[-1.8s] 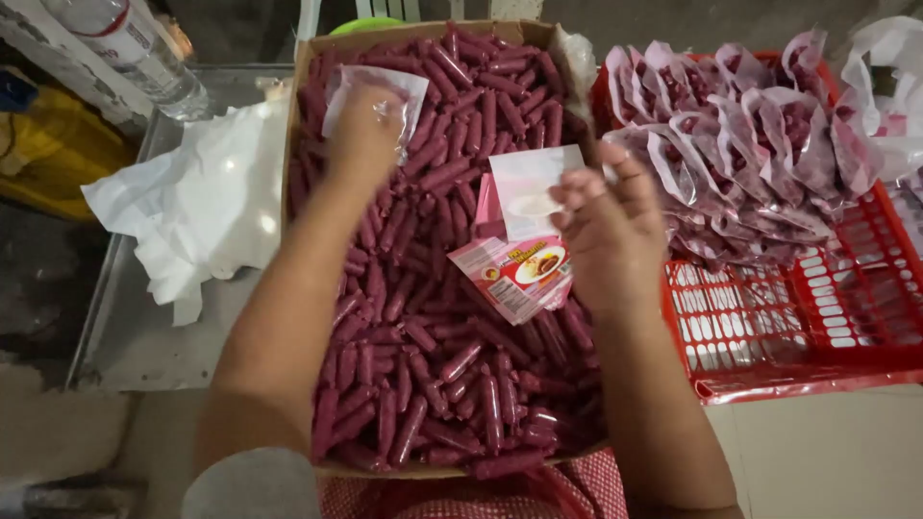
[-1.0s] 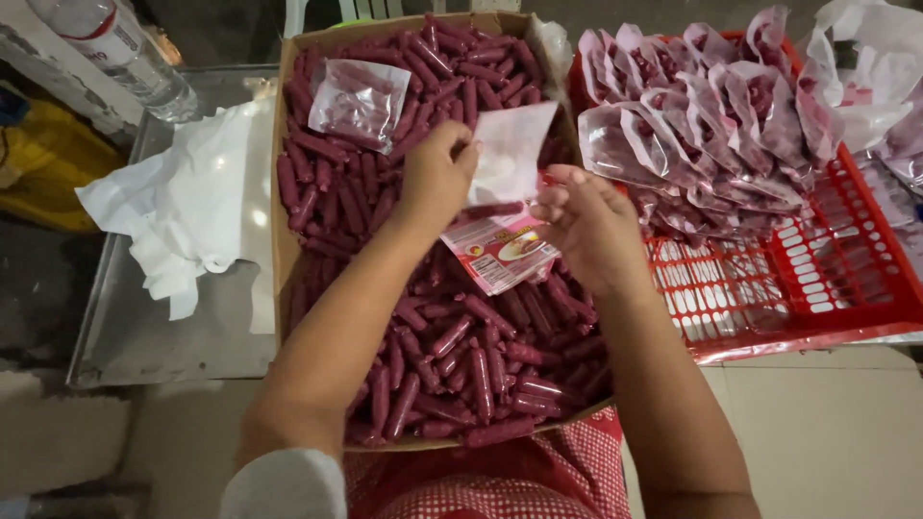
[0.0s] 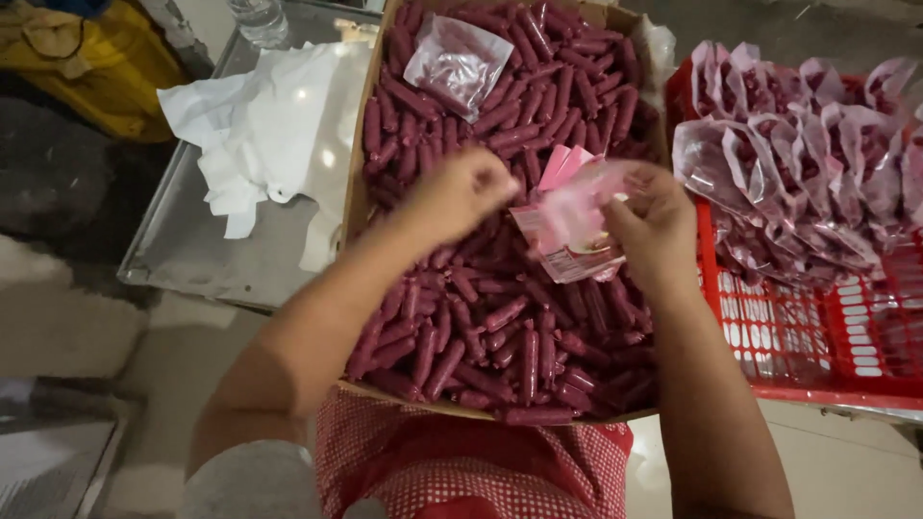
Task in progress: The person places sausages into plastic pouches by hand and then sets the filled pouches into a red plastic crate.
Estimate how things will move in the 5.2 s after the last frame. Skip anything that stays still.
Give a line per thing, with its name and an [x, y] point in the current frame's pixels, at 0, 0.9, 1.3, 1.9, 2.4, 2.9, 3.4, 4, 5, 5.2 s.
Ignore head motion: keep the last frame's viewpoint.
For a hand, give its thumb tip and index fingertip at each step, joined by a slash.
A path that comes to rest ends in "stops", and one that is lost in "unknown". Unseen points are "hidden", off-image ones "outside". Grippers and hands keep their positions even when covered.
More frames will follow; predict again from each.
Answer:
plastic sausage pouch: [577, 206] [596, 219] [619, 219] [578, 186] [506, 187] [506, 208] [488, 200] [500, 199] [589, 167] [605, 172]
handful of red sausages: hidden [440, 136] [436, 139] [437, 192] [475, 234] [466, 220] [483, 164] [498, 203] [575, 173] [590, 177]
left hand: [514, 197]/[511, 188] [458, 171]/[434, 146] [443, 177]/[430, 130] [455, 188]/[466, 146] [482, 229]/[503, 199] [487, 203]/[494, 201] [489, 183]/[478, 151] [499, 182]/[490, 178] [588, 148]/[608, 115] [610, 104]/[627, 101]
right hand: [603, 199]/[617, 181] [609, 197]/[609, 181] [635, 192]/[637, 176] [596, 175]/[595, 144] [518, 180]/[506, 156] [502, 177]/[493, 167] [510, 156]/[498, 156] [516, 163]/[501, 161] [601, 182]/[592, 157] [619, 174]/[604, 147]

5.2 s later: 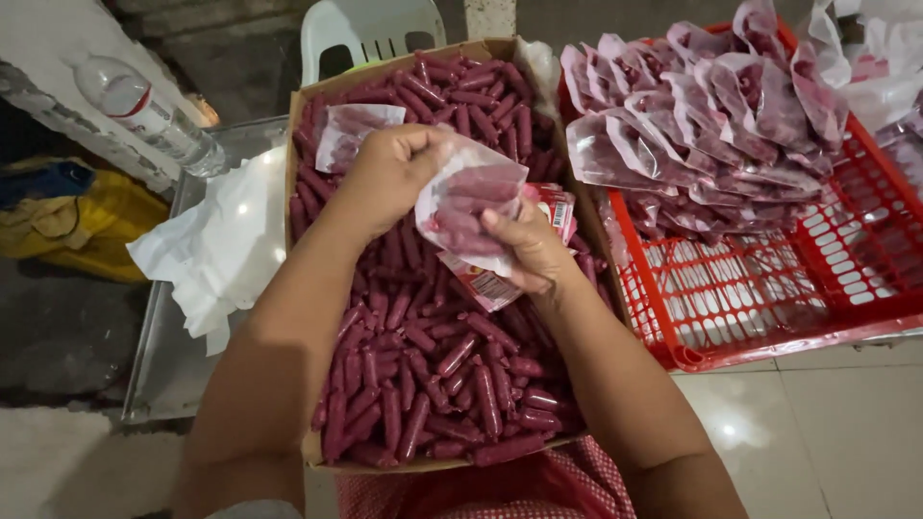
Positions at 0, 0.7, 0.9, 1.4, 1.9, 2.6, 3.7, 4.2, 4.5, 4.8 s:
plastic sausage pouch: [470, 205] [479, 197] [481, 198] [354, 110] [380, 131] stops
plastic sausage pouch: hidden hidden hidden [480, 259] [480, 259] [497, 265] [497, 304] [553, 224] [453, 217] [385, 259]
handful of red sausages: [473, 209] [479, 202] [478, 205] [356, 116] [384, 134] stops
left hand: [450, 146]/[464, 139] [439, 169]/[419, 136] [482, 159]/[439, 143] [324, 76]/[329, 85] [349, 120]/[342, 95] [473, 255]/[459, 251] [468, 230]/[482, 221] [472, 197]/[469, 158] [449, 188]/[439, 194] [418, 193]/[384, 226]
right hand: [480, 204]/[470, 180] [498, 186]/[484, 180] [521, 161]/[479, 168] [507, 181]/[511, 166] [526, 179]/[529, 162] [617, 183]/[621, 170] [515, 249]/[522, 262] [609, 183]/[623, 222] [477, 200]/[488, 201] [399, 232]/[414, 240]

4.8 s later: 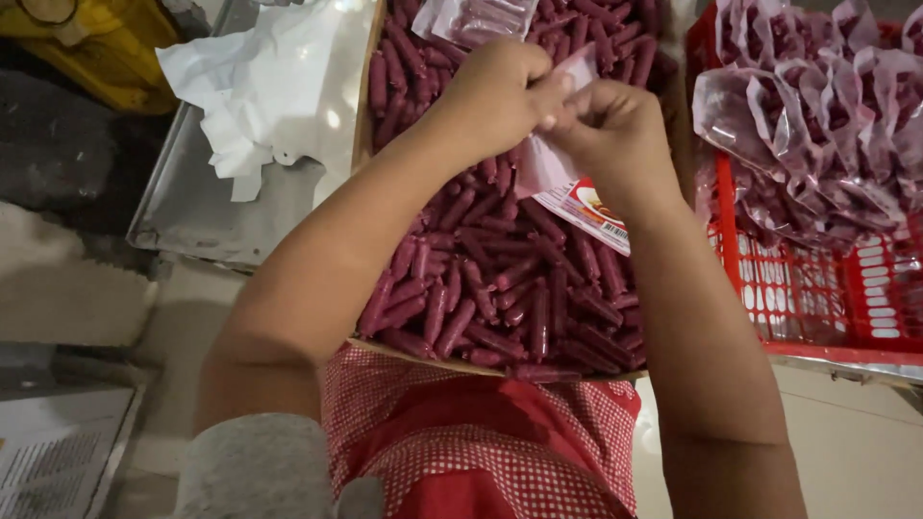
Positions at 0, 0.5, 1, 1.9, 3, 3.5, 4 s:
plastic sausage pouch: [555, 130] [640, 135] [662, 144] [694, 139] [537, 148] [519, 150] [515, 138]
handful of red sausages: hidden hidden hidden [527, 127] [501, 165] [509, 147] [511, 155]
left hand: [564, 80]/[521, 104] [513, 137]/[491, 105] [502, 164]/[483, 125] [550, 150]/[517, 114] [517, 161]/[509, 145] [517, 158]/[508, 113] [483, 124]/[523, 84]
right hand: [539, 115]/[554, 128] [670, 132]/[659, 121] [678, 131]/[682, 126] [721, 129]/[732, 104] [540, 118]/[528, 110] [530, 112]/[519, 114] [537, 106]/[519, 93]

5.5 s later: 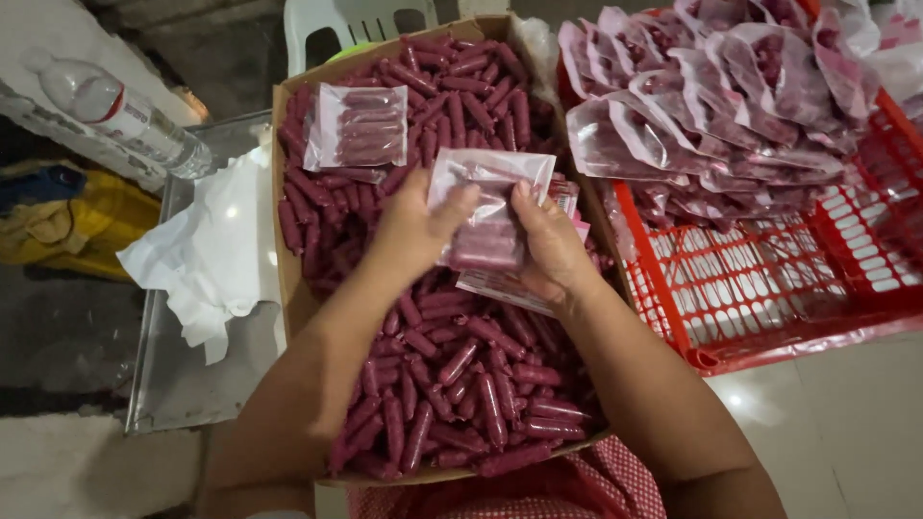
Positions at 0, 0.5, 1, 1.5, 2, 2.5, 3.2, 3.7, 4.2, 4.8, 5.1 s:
plastic sausage pouch: [487, 209] [401, 92] [392, 125] stops
plastic sausage pouch: [519, 285] [519, 285] [530, 259] [512, 259] [399, 298] [463, 259] [504, 247] [504, 250] [501, 251] [387, 267] [364, 312]
handful of red sausages: [487, 223] [405, 96] [398, 126] stops
handful of red sausages: hidden hidden hidden hidden hidden hidden [391, 260] [441, 287] [446, 280] [348, 253] [293, 235]
left hand: [489, 201]/[463, 190] [372, 66]/[377, 68] [488, 237]/[483, 219] [495, 214]/[485, 213] [442, 236]/[446, 222] [376, 309]/[417, 257] [394, 290]/[387, 268] [453, 318]/[438, 301] [445, 308]/[452, 298] [369, 255]/[337, 256] [331, 234]/[324, 242]
right hand: [515, 182]/[497, 184] [548, 180]/[562, 157] [639, 156]/[657, 131] [539, 222]/[524, 174] [444, 216]/[456, 230] [538, 192]/[537, 183] [561, 195]/[550, 186] [560, 195]/[553, 187] [556, 197]/[547, 189] [453, 209]/[446, 199] [408, 239]/[402, 245]

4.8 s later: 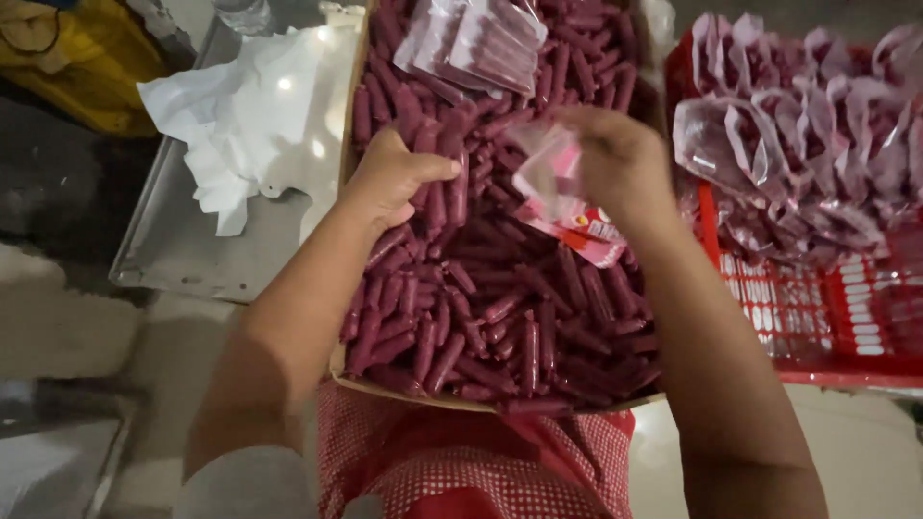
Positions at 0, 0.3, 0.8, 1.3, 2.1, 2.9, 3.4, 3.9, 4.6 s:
plastic sausage pouch: [548, 166] [482, 209] [460, 214] [447, 178] [472, 171] [537, 188] [647, 163] [665, 183] [676, 178]
handful of red sausages: [437, 156] [397, 113] [422, 113] [403, 114] [453, 171] [533, 196] [644, 154] [666, 186] [674, 186]
left hand: [458, 165]/[424, 155] [456, 123]/[452, 128] [455, 129]/[430, 109] [446, 150]/[417, 129] [459, 178]/[449, 158] [515, 178]/[543, 149] [587, 185]/[617, 124] [572, 185]/[605, 154] [583, 171]/[604, 117]
right hand: [570, 144]/[566, 131] [499, 162]/[487, 168] [478, 138]/[469, 147] [477, 135]/[472, 132] [501, 124]/[491, 121] [570, 149]/[591, 89] [602, 167]/[594, 152] [585, 196]/[585, 156] [622, 160]/[613, 159]

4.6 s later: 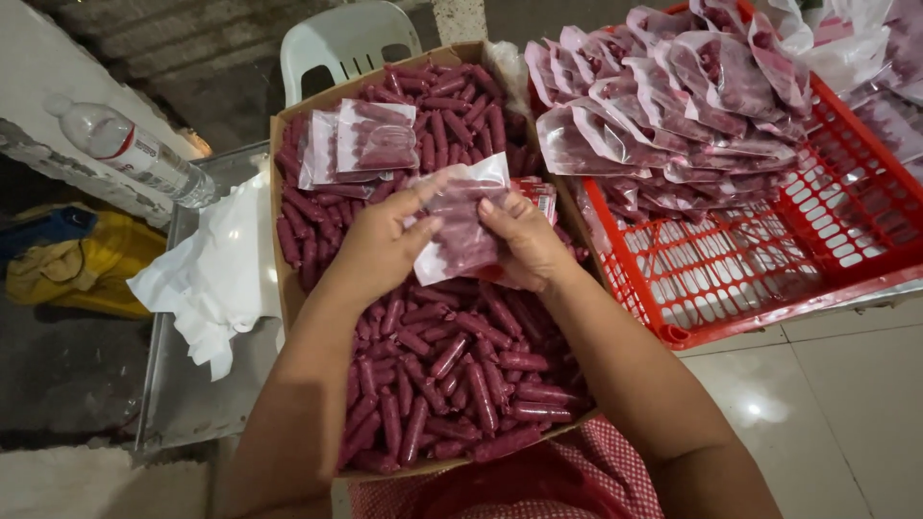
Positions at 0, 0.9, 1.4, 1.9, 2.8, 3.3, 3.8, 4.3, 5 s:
plastic sausage pouch: [461, 219] [456, 224] [455, 222] [385, 110] [390, 126] [390, 126] [390, 126] [390, 126] hidden
plastic sausage pouch: hidden hidden hidden [493, 213] [499, 216] [474, 174] [460, 152] [475, 168] [421, 248]
handful of red sausages: [464, 225] [463, 229] [448, 223] [386, 108] [395, 126] [395, 126] [395, 126] hidden hidden
left hand: [441, 224]/[439, 176] [405, 189]/[388, 171] [425, 204]/[430, 208] [351, 85]/[359, 99] [477, 198]/[466, 203] [440, 161]/[442, 152] [456, 200]/[440, 182] [420, 202]/[389, 176] [437, 233]/[427, 213]
right hand: [474, 201]/[472, 201] [482, 207]/[467, 200] [474, 207]/[465, 201] [529, 181]/[558, 146] [548, 170]/[564, 143] [518, 182]/[514, 167] [486, 191]/[487, 211] [500, 193]/[498, 196] [434, 221]/[437, 205]

